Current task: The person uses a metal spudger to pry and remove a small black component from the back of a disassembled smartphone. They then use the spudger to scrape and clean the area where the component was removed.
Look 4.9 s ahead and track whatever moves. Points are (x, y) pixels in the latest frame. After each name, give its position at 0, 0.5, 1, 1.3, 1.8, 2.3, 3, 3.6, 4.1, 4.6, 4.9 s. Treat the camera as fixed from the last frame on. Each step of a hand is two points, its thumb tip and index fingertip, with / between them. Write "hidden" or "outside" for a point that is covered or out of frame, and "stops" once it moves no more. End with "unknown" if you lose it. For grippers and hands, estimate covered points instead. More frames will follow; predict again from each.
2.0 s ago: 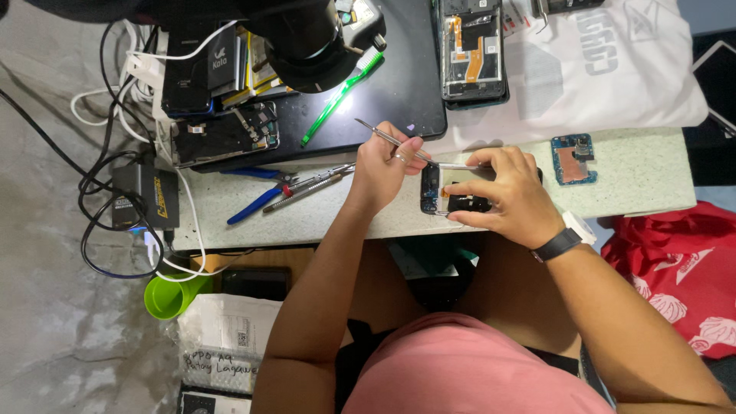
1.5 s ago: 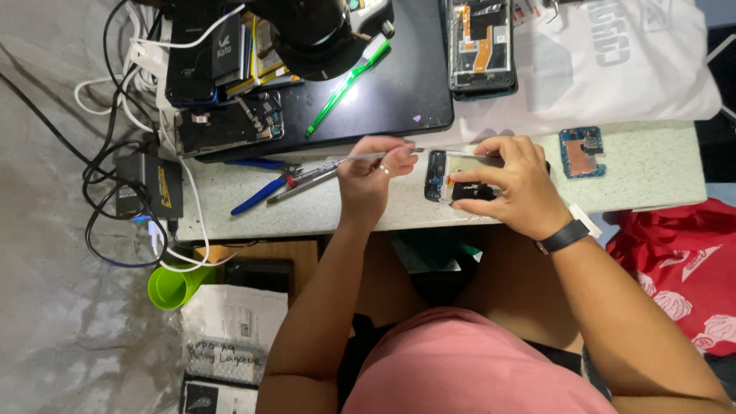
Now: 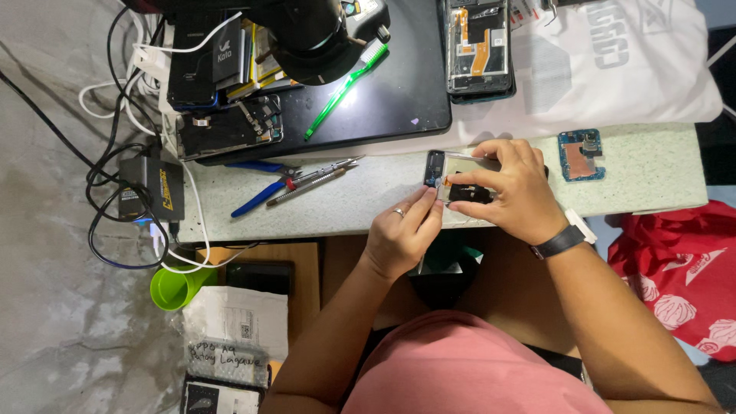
metal spudger: (429, 228) (429, 230) (434, 226) (431, 227) (433, 226) (423, 219) (407, 174) (378, 184) (386, 192) (386, 205) (351, 216)
small black speaker component: (436, 162) (436, 162) (436, 162) (436, 162) (436, 162) (439, 167) (434, 154) (417, 163) (414, 173) (401, 182) (401, 182)
left hand: (434, 210)/(438, 201) (433, 208)/(438, 199) (438, 205)/(441, 194) (435, 205)/(438, 196) (436, 209)/(440, 200) (433, 205)/(436, 194) (431, 156)/(427, 148) (403, 159)/(408, 164) (404, 166)/(403, 171) (394, 167)/(390, 162) (364, 188)/(369, 172)
right hand: (455, 207)/(454, 182) (453, 207)/(454, 181) (456, 204)/(454, 180) (452, 205)/(453, 180) (452, 195)/(456, 181) (455, 192)/(453, 169) (456, 193)/(450, 169) (460, 192)/(450, 171) (480, 195)/(443, 185) (477, 194)/(443, 182) (474, 193)/(447, 186)

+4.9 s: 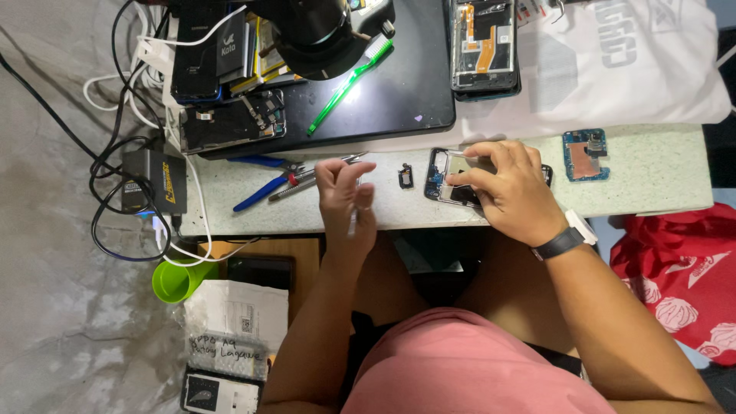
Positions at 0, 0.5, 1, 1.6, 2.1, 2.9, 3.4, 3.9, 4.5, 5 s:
metal spudger: (354, 210) (345, 204) (371, 209) (396, 211) (408, 223) (419, 218) (420, 218) (433, 218) (410, 206) (403, 206)
left hand: (368, 182)/(373, 166) (372, 184)/(366, 178) (402, 197)/(399, 190) (411, 202)/(409, 192) (424, 216)/(422, 208) (424, 220)/(428, 209) (427, 217)/(429, 210) (435, 223)/(438, 210) (413, 215)/(420, 198) (410, 202)/(412, 191)
right hand: (479, 189)/(452, 181) (476, 189)/(450, 181) (475, 190)/(449, 181) (451, 189)/(451, 179) (450, 189)/(451, 179) (451, 188)/(451, 178) (451, 187)/(453, 177) (448, 185)/(453, 177) (472, 160)/(472, 156) (562, 34)/(566, 32)

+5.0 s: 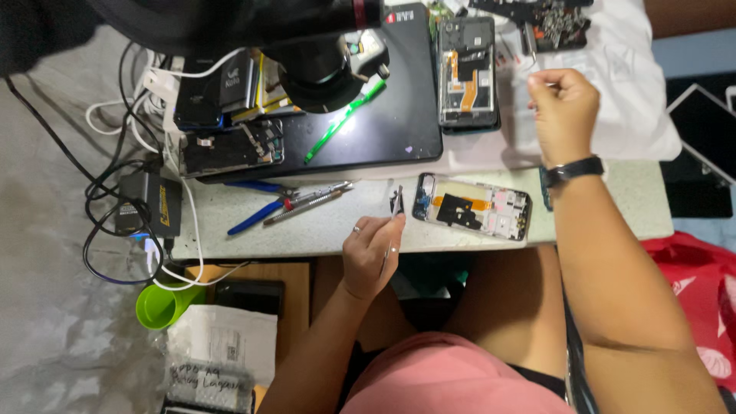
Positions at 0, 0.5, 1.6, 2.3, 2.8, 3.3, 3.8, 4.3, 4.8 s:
metal spudger: (392, 230) (392, 232) (380, 232) (388, 233) (400, 233) (425, 224) (412, 221) (403, 206) (421, 230)
disassembled smartphone frame: (471, 207) (471, 207) (471, 208) (498, 202) stops
left hand: (398, 226)/(400, 216) (400, 224)/(401, 216) (391, 224)/(389, 216) (399, 223)/(398, 219) (411, 229)/(409, 222) (426, 229)/(439, 219) (423, 218)/(427, 211) (413, 206)/(417, 195) (432, 233)/(437, 218)
right hand: (529, 79)/(533, 78) (512, 55)/(507, 59) (427, 224)/(433, 198) (455, 223)/(454, 194) (458, 224)/(461, 193) (460, 221)/(467, 198) (460, 222)/(468, 211) stops

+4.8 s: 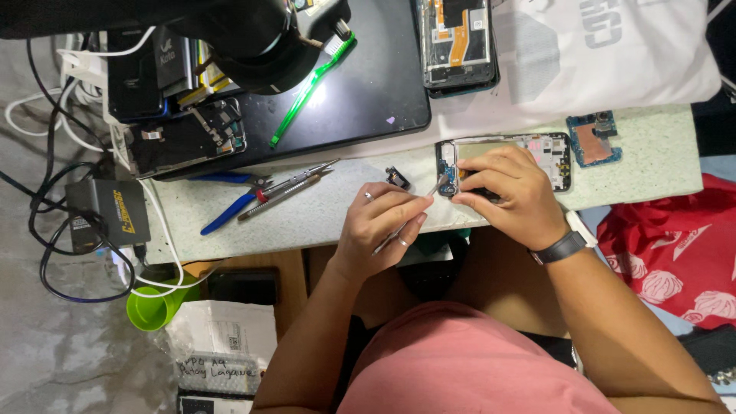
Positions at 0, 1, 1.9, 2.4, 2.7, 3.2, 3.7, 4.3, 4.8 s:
metal spudger: (411, 215) (429, 224) (432, 228) (433, 227) (440, 227) (437, 228) (432, 226) (433, 225) (420, 222)
left hand: (423, 216)/(428, 201) (438, 227)/(439, 211) (443, 228)/(443, 213) (442, 223)/(442, 213) (448, 228)/(447, 215) (447, 226)/(445, 214) (440, 225)/(441, 213) (439, 226)/(441, 215) (435, 218)/(435, 206)

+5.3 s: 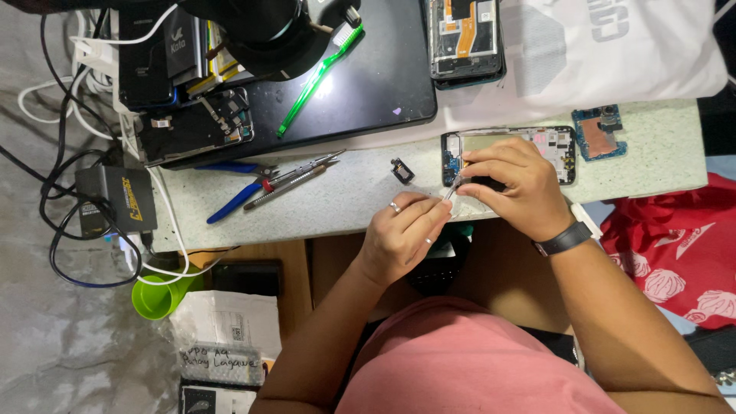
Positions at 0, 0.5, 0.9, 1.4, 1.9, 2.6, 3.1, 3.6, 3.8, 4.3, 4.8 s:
right hand: (461, 189)/(467, 172) (461, 189)/(467, 172) (461, 189)/(466, 173) (461, 189)/(466, 172) (461, 189)/(465, 171) (461, 187)/(465, 171) (461, 186)/(466, 170) (460, 187)/(465, 171) (461, 186)/(466, 170) (460, 186)/(466, 170) (482, 160)/(477, 155)

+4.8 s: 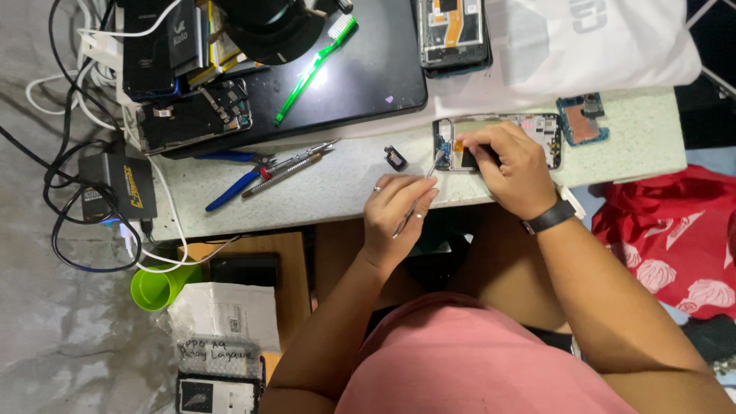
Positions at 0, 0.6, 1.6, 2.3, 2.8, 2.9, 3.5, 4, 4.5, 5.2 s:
metal spudger: (419, 195) (409, 199) (426, 184) (433, 192) (432, 193) (432, 192) (431, 191) (429, 201) (431, 199) (432, 195)
left hand: (433, 191)/(431, 180) (429, 189)/(425, 186) (430, 189)/(436, 173) (436, 194)/(446, 179) (433, 197)/(446, 179) (433, 196)/(444, 179) (427, 201)/(444, 177) (425, 216)/(439, 193) (429, 207)/(440, 188) (432, 206)/(442, 184)
right hand: (474, 147)/(469, 142) (478, 146)/(472, 140) (562, 155)/(566, 142) (579, 162)/(579, 144) (541, 169)/(544, 166) (542, 167)/(545, 163) (522, 113)/(514, 120) (527, 111)/(518, 117) (524, 110)/(512, 117) (522, 109)/(512, 117)

